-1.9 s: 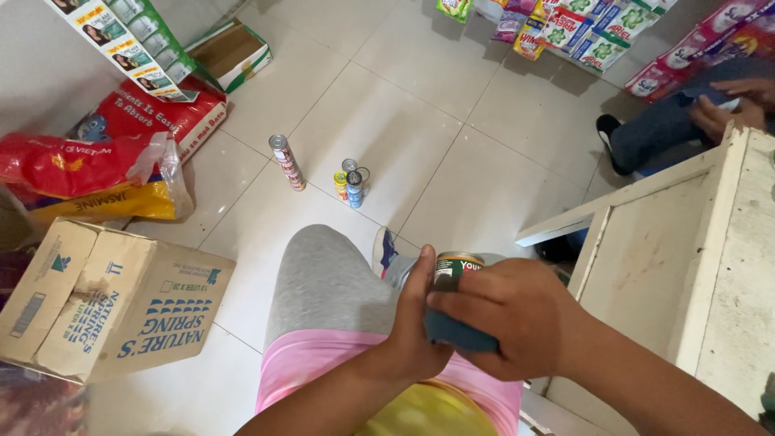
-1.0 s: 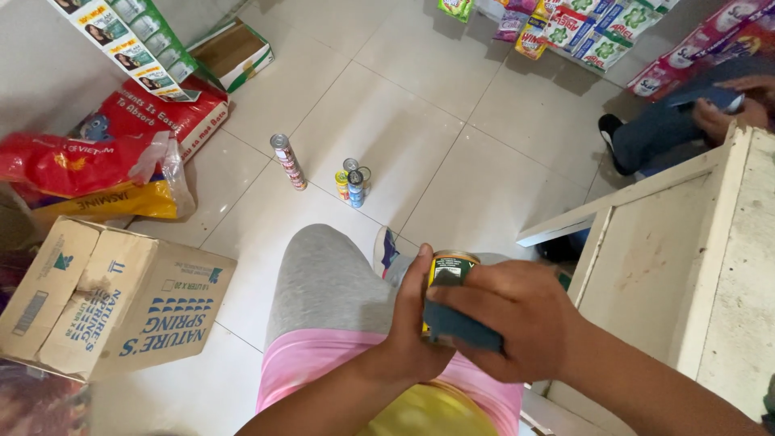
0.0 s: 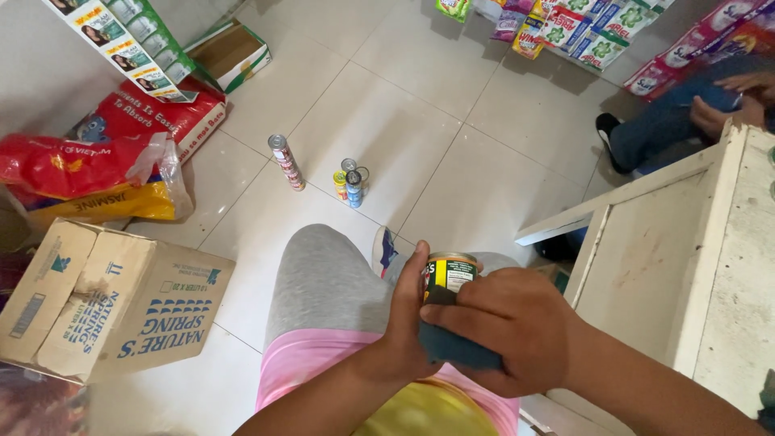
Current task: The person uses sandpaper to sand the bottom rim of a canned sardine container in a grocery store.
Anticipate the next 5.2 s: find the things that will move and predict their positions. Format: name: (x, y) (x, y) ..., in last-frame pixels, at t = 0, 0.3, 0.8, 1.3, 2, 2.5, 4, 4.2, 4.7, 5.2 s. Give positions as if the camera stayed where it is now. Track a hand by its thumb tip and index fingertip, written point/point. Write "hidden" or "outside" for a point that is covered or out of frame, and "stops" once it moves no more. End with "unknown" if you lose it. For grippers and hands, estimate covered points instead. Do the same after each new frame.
green Young's Town sardine can: (449, 292) (454, 303) (449, 297) (460, 310) (464, 303) (449, 279) (450, 289) (457, 308) (451, 288) (450, 292)
blue folded sandpaper: (457, 344) (467, 303) (457, 331) (470, 276) (477, 268) (461, 322) (466, 311) (473, 283) (463, 334) (458, 334)
left hand: (416, 245)/(475, 268) (419, 252)/(478, 265) (422, 253)/(472, 270) (430, 248)/(476, 268) (436, 258)/(472, 263) (420, 246)/(472, 258) (424, 248)/(472, 259) stops
right hand: (455, 356)/(429, 313) (453, 332)/(441, 279) (453, 342)/(437, 297) (464, 295)/(448, 256) (459, 282)/(454, 250) (451, 341)/(433, 297) (456, 329)/(439, 288) (459, 294)/(450, 264) (464, 351)/(436, 308) (447, 343)/(435, 302)

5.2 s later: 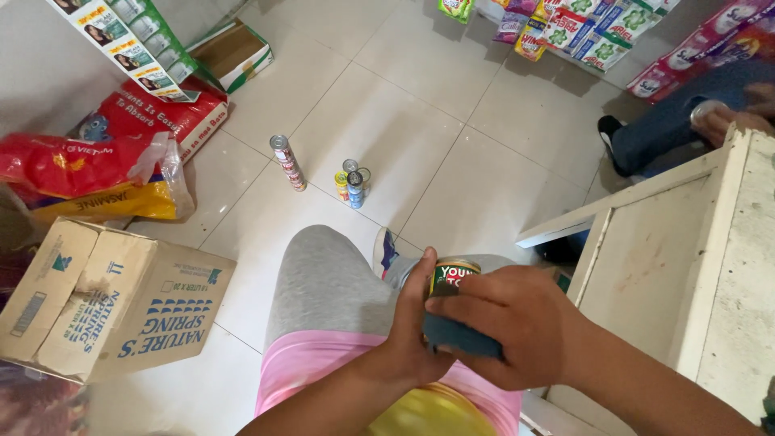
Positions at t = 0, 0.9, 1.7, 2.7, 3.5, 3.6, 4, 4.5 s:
green Young's Town sardine can: (452, 293) (455, 295) (455, 289) (458, 310) (454, 301) (456, 301) (459, 312) (462, 313)
blue folded sandpaper: (460, 335) (459, 343) (462, 327) (465, 290) (463, 310) (467, 304) (469, 279) (472, 303)
left hand: (425, 252)/(475, 278) (428, 250)/(482, 274) (422, 254)/(470, 263) (429, 252)/(469, 264) (428, 252)/(473, 271) (429, 251)/(471, 272) (429, 252)/(468, 265) (433, 254)/(469, 273)
right hand: (449, 344)/(437, 303) (462, 354)/(436, 308) (453, 339)/(440, 294) (457, 300)/(454, 267) (455, 324)/(442, 284) (460, 321)/(445, 280) (456, 288)/(450, 258) (461, 321)/(448, 281)

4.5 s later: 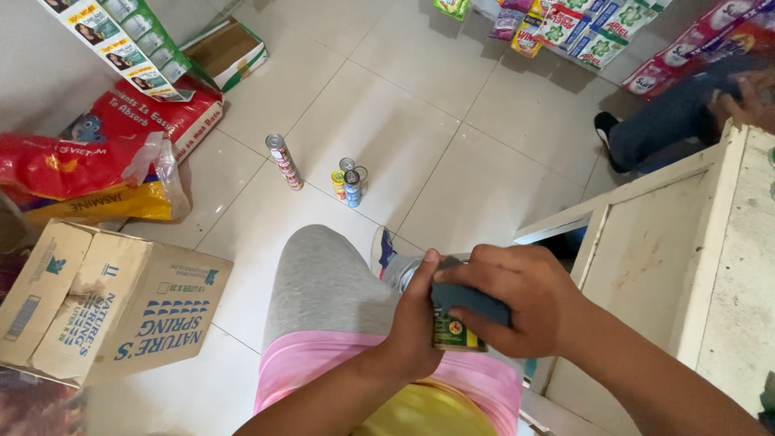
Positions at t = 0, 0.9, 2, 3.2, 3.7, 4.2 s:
green Young's Town sardine can: (459, 311) (464, 313) (451, 284) (463, 308) (447, 295) (458, 311)
blue folded sandpaper: (469, 302) (473, 280) (457, 339) (477, 286) (462, 330) (472, 300)
right hand: (458, 320)/(445, 280) (463, 299)/(449, 264) (458, 349)/(435, 300) (467, 303)/(454, 265) (454, 340)/(440, 293) (462, 319)/(447, 274)

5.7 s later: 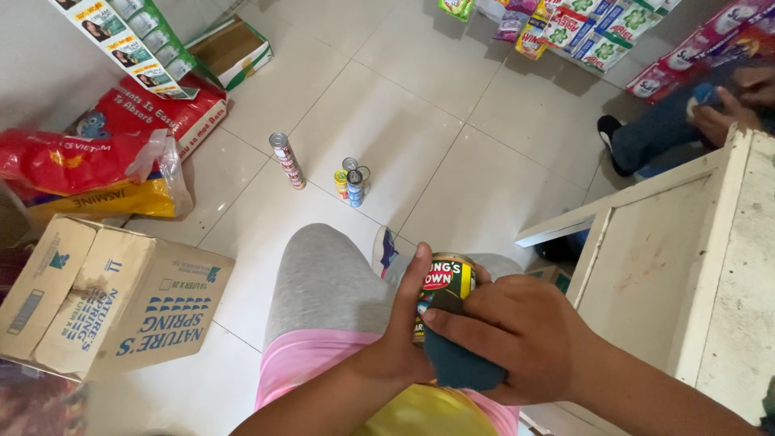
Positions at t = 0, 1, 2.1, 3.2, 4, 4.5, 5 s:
green Young's Town sardine can: (443, 294) (452, 281) (452, 283) (462, 308) (451, 286) stops
blue folded sandpaper: (460, 360) (463, 330) (460, 319) (472, 284) (463, 306) (459, 324) (457, 322)
left hand: (417, 245)/(480, 279) (420, 252)/(484, 261) (427, 250)/(479, 256) (435, 251)/(477, 271) (424, 249)/(467, 268) (414, 248)/(468, 266) (416, 248)/(468, 260)
right hand: (450, 372)/(431, 318) (462, 346)/(439, 291) (448, 333)/(445, 284) (461, 308)/(449, 264) (448, 329)/(441, 283) (445, 338)/(438, 285) (443, 342)/(432, 296)

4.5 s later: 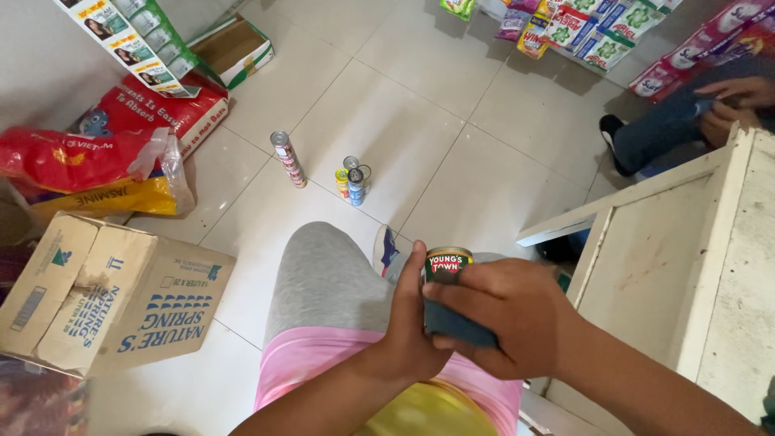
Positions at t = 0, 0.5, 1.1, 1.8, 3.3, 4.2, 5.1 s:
green Young's Town sardine can: (447, 285) (445, 283) (447, 285) (468, 279) (454, 258) (463, 273) (462, 290)
blue folded sandpaper: (458, 323) (456, 321) (449, 343) (526, 234) (501, 285) (491, 291) (496, 295)
left hand: (414, 247)/(467, 265) (416, 247)/(468, 259) (414, 244)/(471, 270) (455, 257)/(466, 237) (467, 287)/(455, 224) (477, 303)/(469, 240) (487, 308)/(474, 257)
right hand: (444, 337)/(437, 284) (442, 341)/(430, 295) (449, 357)/(424, 304) (519, 248)/(493, 224) (498, 299)/(482, 258) (489, 315)/(466, 267) (492, 319)/(475, 280)

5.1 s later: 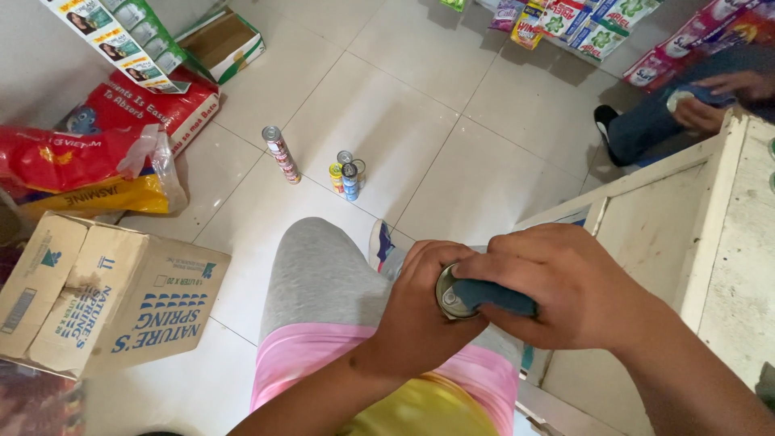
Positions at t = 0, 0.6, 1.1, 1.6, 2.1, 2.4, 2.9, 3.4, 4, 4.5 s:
green Young's Town sardine can: (458, 291) (447, 275) (448, 279) (442, 281) (443, 274) (444, 275) (444, 276) (444, 275) (448, 277) (450, 279)
blue folded sandpaper: (492, 297) (449, 331) (457, 319) (468, 299) (461, 311) (459, 309) (461, 314) (459, 309) (471, 307) (476, 304)
left hand: (483, 309)/(469, 257) (461, 287)/(453, 247) (472, 300)/(459, 257) (478, 298)/(458, 252) (469, 288)/(453, 249) (470, 289)/(455, 250) (475, 295)/(457, 252) (470, 296)/(456, 253) (478, 299)/(461, 253) (481, 304)/(464, 255)
right hand: (488, 321)/(470, 282) (458, 344)/(434, 288) (465, 332)/(442, 281) (472, 318)/(447, 265) (466, 331)/(443, 278) (464, 324)/(451, 274) (465, 327)/(451, 281) (462, 323)/(450, 281) (469, 328)/(457, 285) (475, 327)/(458, 288)

